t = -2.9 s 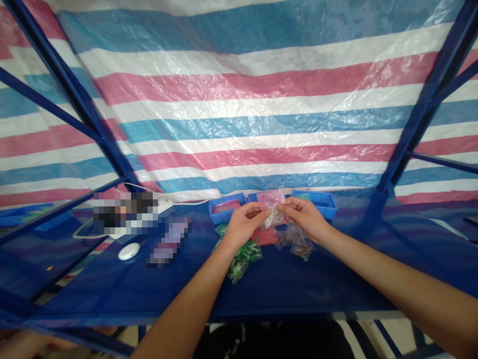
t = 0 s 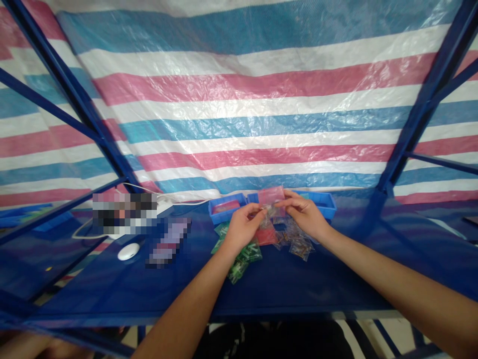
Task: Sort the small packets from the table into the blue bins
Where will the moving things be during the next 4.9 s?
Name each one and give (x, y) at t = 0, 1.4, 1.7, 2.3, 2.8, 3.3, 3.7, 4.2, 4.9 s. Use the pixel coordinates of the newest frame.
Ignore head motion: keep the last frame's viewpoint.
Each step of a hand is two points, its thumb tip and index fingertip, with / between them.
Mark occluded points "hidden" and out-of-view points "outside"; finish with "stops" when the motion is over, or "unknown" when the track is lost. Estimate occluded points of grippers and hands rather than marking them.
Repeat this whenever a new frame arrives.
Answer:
pink packet of small metal parts: (272, 203) (272, 211) (269, 208) (227, 201) (231, 204) (225, 204) stops
left hand: (268, 212)/(267, 213) (266, 211)/(257, 191) (266, 212)/(266, 204) (224, 205)/(225, 197) (227, 203)/(228, 203) (235, 206)/(234, 206) (245, 204)/(247, 206) (269, 219)/(267, 204) (270, 220)/(268, 204)
right hand: (286, 207)/(276, 206) (281, 207)/(283, 191) (277, 213)/(279, 192) (276, 212)/(276, 196) (275, 218)/(273, 201) (271, 263)/(268, 262) (268, 257)/(255, 254) (275, 218)/(274, 214) (273, 225)/(271, 212)

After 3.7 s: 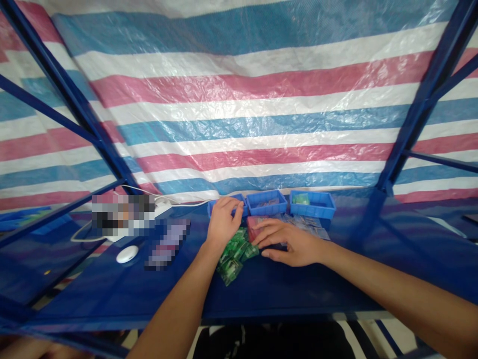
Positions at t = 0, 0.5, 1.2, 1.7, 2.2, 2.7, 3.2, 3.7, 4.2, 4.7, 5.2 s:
left hand: (243, 205)/(246, 207) (268, 220)/(266, 205) (269, 221)/(267, 205) (271, 221)/(265, 202) (270, 219)/(264, 201) (274, 220)/(273, 209) (265, 215)/(262, 207) (268, 216)/(261, 204) (267, 214)/(266, 215) (264, 213)/(258, 205) (265, 214)/(265, 211)
right hand: (267, 258)/(254, 256) (274, 218)/(273, 215) (272, 225)/(270, 213) (273, 221)/(273, 212) (274, 217)/(274, 214) (276, 209)/(272, 208) (276, 211)/(270, 214) (275, 213)/(279, 210) (276, 208)/(270, 211) (276, 210)/(270, 208) (274, 215)/(268, 213)

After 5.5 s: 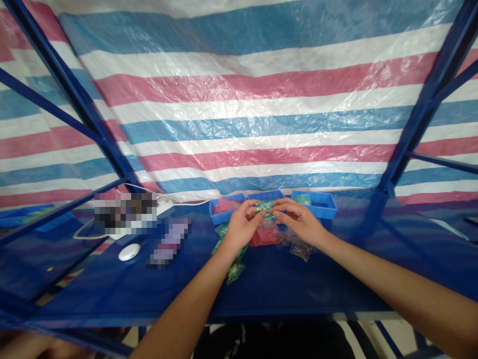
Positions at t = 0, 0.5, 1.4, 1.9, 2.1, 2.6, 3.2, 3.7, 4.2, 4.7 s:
green packet of small parts: (265, 208) (293, 180) (298, 198) stops
pink packet of small metal parts: (265, 232) (265, 232) (265, 232) (265, 232) (267, 230) (264, 227) (266, 222) (269, 215) (269, 208) (268, 216)
left hand: (267, 213)/(264, 206) (257, 211)/(259, 202) (259, 215)/(262, 203) (263, 219)/(266, 212) (267, 222)/(268, 216) (266, 228)/(270, 218) (269, 218)/(266, 205) (270, 216)/(268, 211) (271, 218)/(268, 210) (269, 214)/(265, 206)
right hand: (276, 215)/(270, 212) (294, 198)/(292, 182) (301, 196)/(304, 198) (301, 199)/(303, 202) (302, 197)/(302, 196) (281, 217)/(275, 211) (274, 224)/(269, 206) (276, 218)/(277, 212) (279, 211)/(279, 209) (277, 221)/(276, 218)

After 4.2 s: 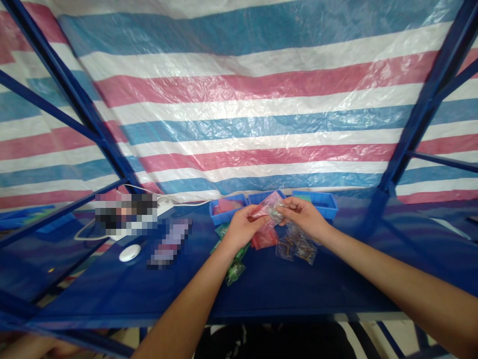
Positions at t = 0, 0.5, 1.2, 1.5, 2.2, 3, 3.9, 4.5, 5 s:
pink packet of small metal parts: (269, 208) (268, 216) (273, 206) (274, 205) (271, 213) (271, 209) (271, 207) (267, 206) (259, 200)
left hand: (271, 218)/(268, 210) (270, 214)/(265, 206) (267, 213)/(260, 202) (275, 219)/(275, 208) (270, 216)/(270, 208) (266, 211)/(261, 204) (257, 211)/(264, 209) (262, 210)/(264, 206) (256, 208)/(253, 201)
right hand: (280, 211)/(280, 209) (277, 221)/(276, 218) (280, 209)/(282, 209) (280, 212)/(281, 210) (277, 218)/(271, 210) (278, 212)/(279, 211) (285, 209)/(280, 210) (282, 211)/(274, 209) (281, 215)/(273, 214)

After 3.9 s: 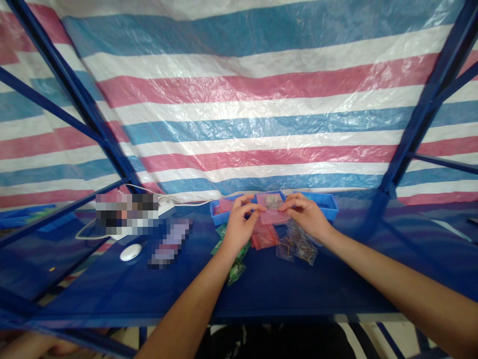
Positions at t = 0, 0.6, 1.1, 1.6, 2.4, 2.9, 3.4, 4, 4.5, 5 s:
pink packet of small metal parts: (272, 207) (268, 206) (261, 200) (246, 202) (231, 204) (229, 205) (236, 204) stops
left hand: (258, 211)/(265, 209) (263, 211)/(265, 206) (257, 208)/(254, 201) unknown
right hand: (286, 210)/(280, 210) (283, 212)/(275, 209) (281, 215)/(274, 215) (281, 216)/(275, 215) (281, 218)/(274, 217) (281, 218)/(274, 217) (281, 219)/(274, 218) (279, 229)/(271, 228) (276, 254)/(265, 234) (276, 241)/(267, 238)

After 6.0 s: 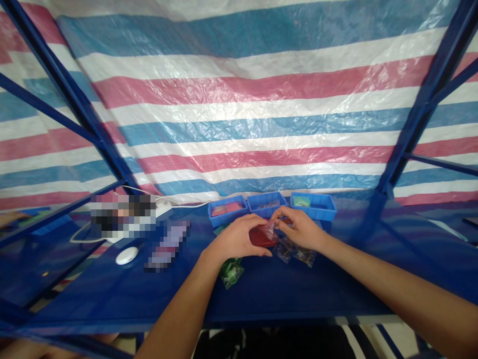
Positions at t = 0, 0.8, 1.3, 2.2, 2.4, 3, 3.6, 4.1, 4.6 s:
pink packet of small metal parts: (268, 229) (264, 225) (266, 217) (262, 215) (266, 220) (268, 215) (270, 215) (267, 217) (269, 219)
left hand: (270, 254)/(273, 226) (263, 227)/(269, 226) (267, 222)/(268, 220) (263, 214)/(260, 209) (267, 219)/(263, 211) (265, 217)/(260, 206) (264, 216)/(260, 211) (262, 215)/(261, 211) (265, 218)/(263, 211)
right hand: (277, 222)/(272, 223) (273, 224)/(270, 224) (275, 220)/(273, 218) (274, 222)/(272, 208) (274, 224)/(272, 220) (276, 217)/(274, 218) stops

